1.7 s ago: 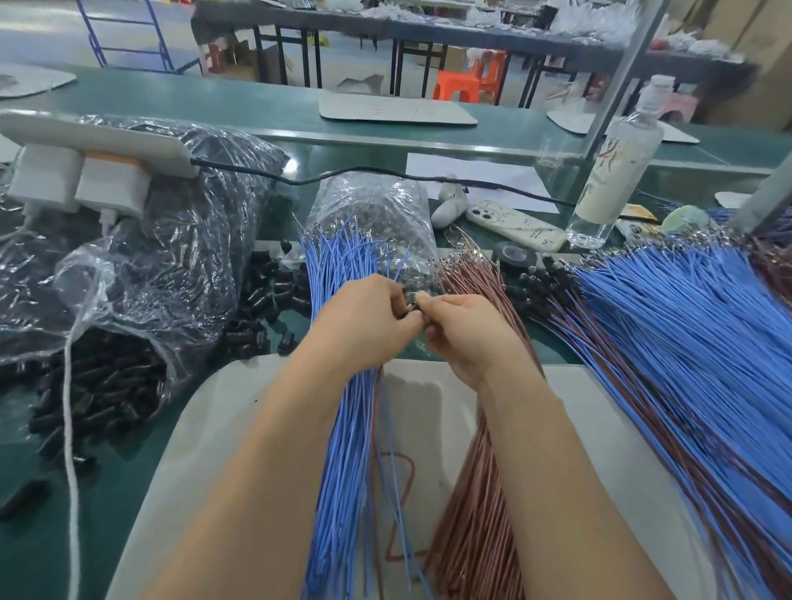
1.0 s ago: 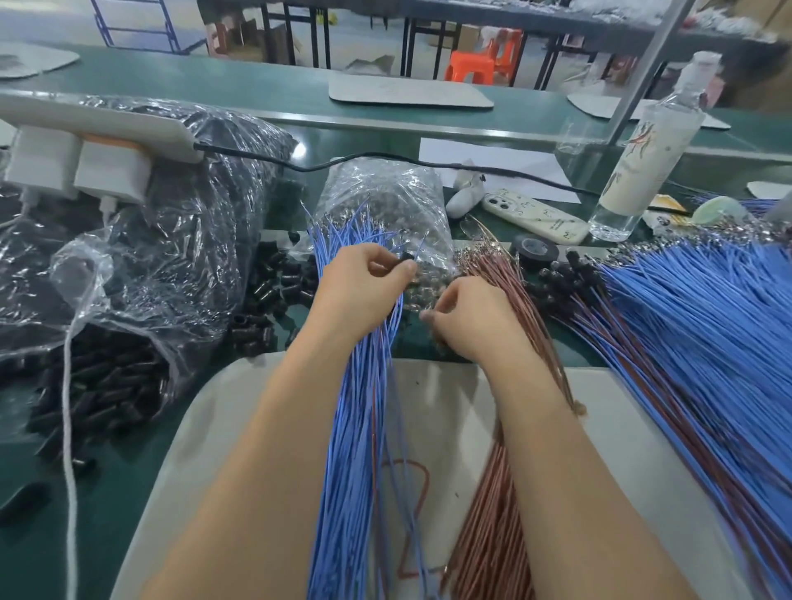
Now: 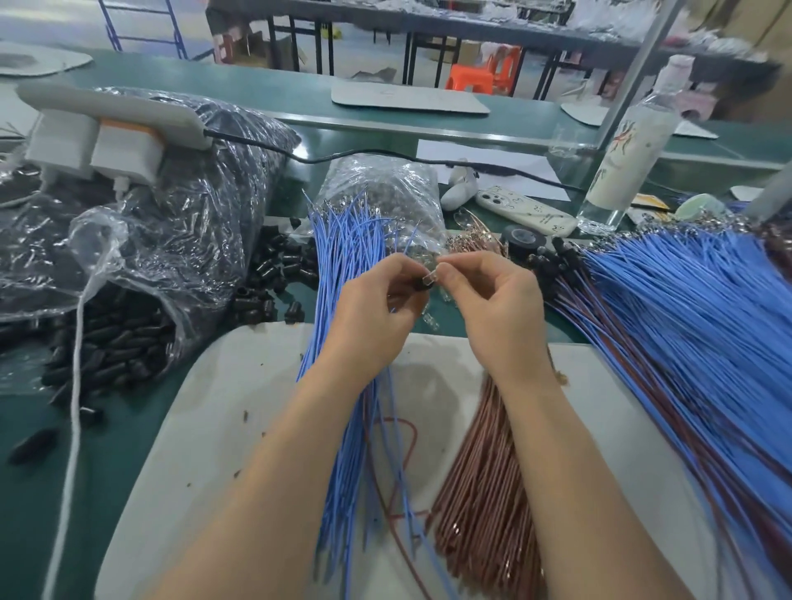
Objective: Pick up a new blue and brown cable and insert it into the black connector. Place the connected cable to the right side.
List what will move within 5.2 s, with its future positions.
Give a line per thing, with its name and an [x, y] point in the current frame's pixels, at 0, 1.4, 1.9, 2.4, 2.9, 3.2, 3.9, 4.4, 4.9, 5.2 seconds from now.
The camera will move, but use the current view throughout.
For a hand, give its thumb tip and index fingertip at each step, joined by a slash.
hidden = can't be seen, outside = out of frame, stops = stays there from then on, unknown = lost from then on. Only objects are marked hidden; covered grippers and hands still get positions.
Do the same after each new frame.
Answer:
black connector with blue and brown wires: [421, 283] [432, 288] [430, 281] [515, 118] [589, 245] [587, 266] hidden hidden hidden hidden
small clear bulb: [432, 277] [441, 283] [440, 275] [523, 103] hidden hidden hidden hidden hidden hidden
black connector: hidden hidden hidden hidden hidden hidden hidden [289, 266] [360, 214] [376, 246]
left hand: [422, 293]/[432, 280] [440, 299]/[439, 303] [439, 289]/[433, 297] [514, 126]/[513, 137] [619, 248]/[631, 261] [617, 290]/[634, 306] [170, 189]/[178, 172] [221, 201]/[225, 185] [375, 220]/[380, 222] [390, 250]/[388, 251]
right hand: [437, 264]/[435, 260] [440, 272]/[440, 279] [450, 261]/[436, 270] [492, 218]/[438, 229] [676, 328]/[671, 331] [620, 336]/[637, 324] [303, 270]/[280, 257] [311, 266]/[302, 257] [371, 208]/[369, 215] [412, 281]/[409, 302]

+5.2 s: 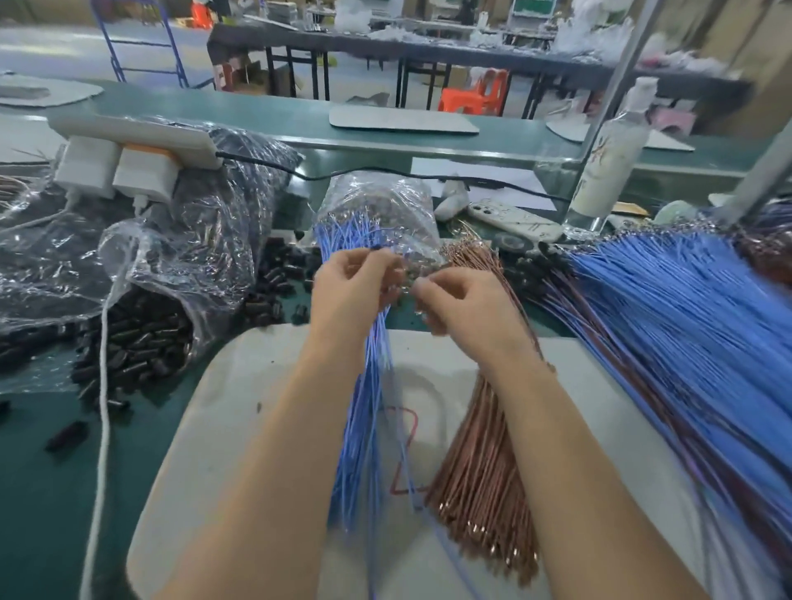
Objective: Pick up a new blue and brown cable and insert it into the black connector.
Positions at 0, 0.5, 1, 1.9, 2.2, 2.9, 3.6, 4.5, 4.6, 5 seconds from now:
black connector: [376, 250] [338, 246] [357, 244] [399, 277] [407, 282] [428, 292] [473, 296] [377, 237] [385, 249] [414, 265]
blue wire: hidden [374, 381] [420, 283] [494, 234] [497, 236] [493, 253] [509, 266] [367, 389] [386, 389] [397, 392]
left hand: [389, 253]/[387, 253] [349, 249]/[348, 252] [363, 247]/[365, 247] [407, 281]/[406, 271] [416, 285]/[416, 282] [439, 293]/[433, 286] [494, 292]/[478, 298] [381, 231]/[391, 246] [391, 253]/[398, 261] [417, 270]/[417, 266]
right hand: [410, 281]/[407, 299] [365, 406]/[397, 391] [410, 297]/[413, 301] [467, 240]/[460, 250] [457, 245]/[453, 255] [446, 256]/[427, 266] [526, 237]/[517, 229] [361, 379]/[396, 410] [398, 292]/[406, 325] [399, 295]/[387, 302]

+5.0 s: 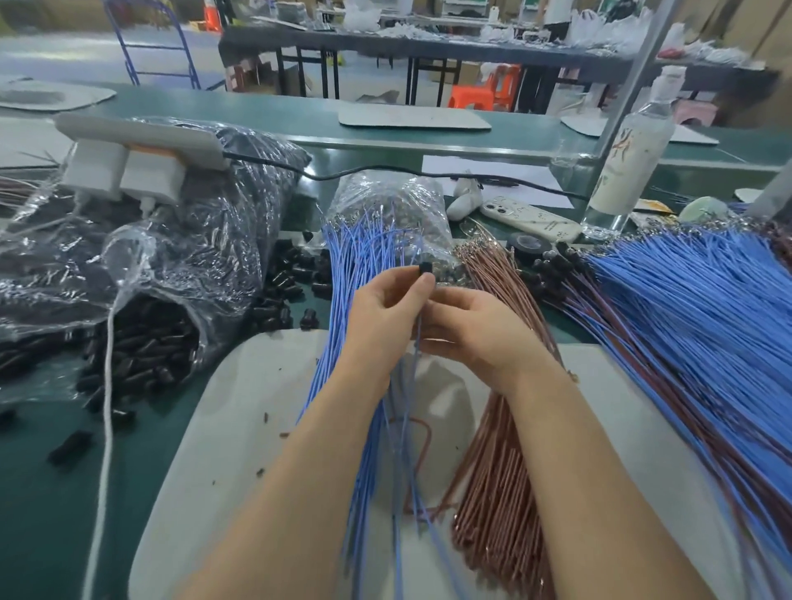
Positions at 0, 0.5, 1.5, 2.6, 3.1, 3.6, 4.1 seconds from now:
black connector: [426, 268] [420, 271] [418, 269] [409, 269] [419, 270] [399, 267] [378, 256]
blue wire: [408, 402] [413, 411] [413, 412] [418, 406] [422, 404] [412, 408] [391, 404]
left hand: [429, 274]/[428, 270] [427, 280]/[423, 274] [420, 277]/[420, 275] [413, 273]/[411, 274] [424, 279]/[422, 275] [402, 272]/[408, 276] [384, 260]/[392, 266]
right hand: [410, 300]/[397, 308] [414, 298]/[407, 314] [405, 312]/[405, 328] [398, 305]/[402, 319] [412, 297]/[406, 301] [392, 308]/[393, 320] [488, 307]/[501, 314]

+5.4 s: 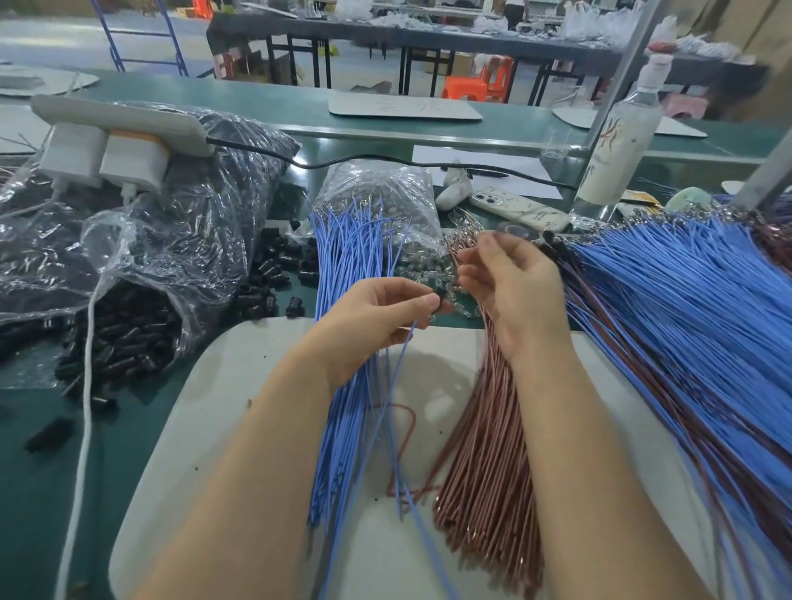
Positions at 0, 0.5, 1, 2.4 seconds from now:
black connector: [432, 304] [413, 275] [407, 267] [405, 270]
blue wire: [384, 408] [369, 414] [352, 418] [347, 437]
brown wire: [476, 266] [535, 218] [526, 213] [496, 207]
left hand: [437, 299]/[439, 301] [416, 285]/[422, 271] [408, 274]/[418, 260] [402, 276]/[411, 260]
right hand: [480, 237]/[476, 240] [518, 224]/[511, 224] [504, 222]/[499, 226] [457, 222]/[454, 226]

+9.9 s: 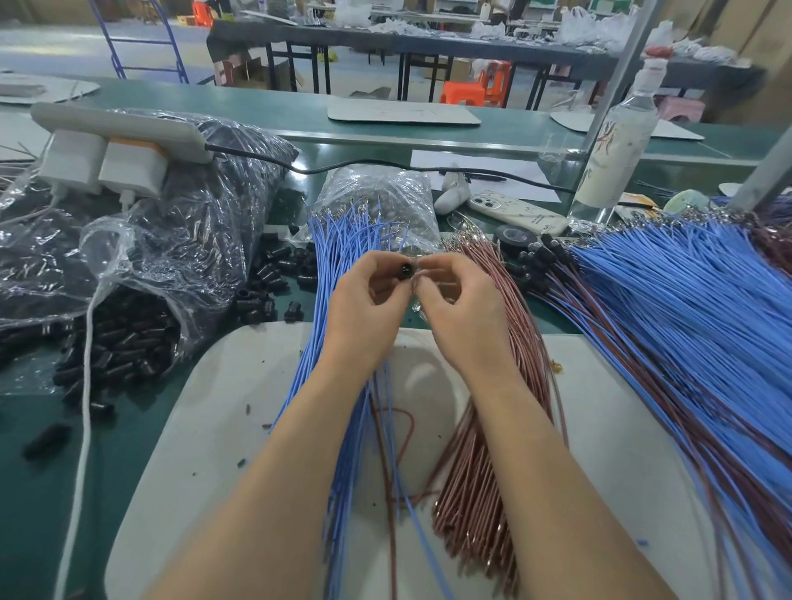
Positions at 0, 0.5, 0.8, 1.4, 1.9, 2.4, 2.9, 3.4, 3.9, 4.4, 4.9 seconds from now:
black connector: [405, 271] [422, 260] [406, 256] [375, 249] [394, 259] [401, 262] [405, 270] [412, 270] [414, 275] [417, 279] [410, 270]
blue wire: hidden hidden hidden [395, 421] [393, 412] [387, 408] [378, 415] [372, 420] [370, 426] [371, 425] [364, 423]
brown wire: [381, 445] [381, 446] [389, 432] [440, 408] [424, 405] [417, 402] [418, 402] [416, 407] [394, 407] stops
right hand: [419, 279]/[413, 265] [416, 265]/[418, 261] [409, 286]/[391, 284] [394, 292]/[398, 317] [398, 295]/[392, 301] [401, 290]/[401, 293] [402, 292]/[399, 292] [410, 289]/[406, 291] [415, 296]/[408, 290] [411, 297]/[408, 291] [413, 278]/[412, 259]

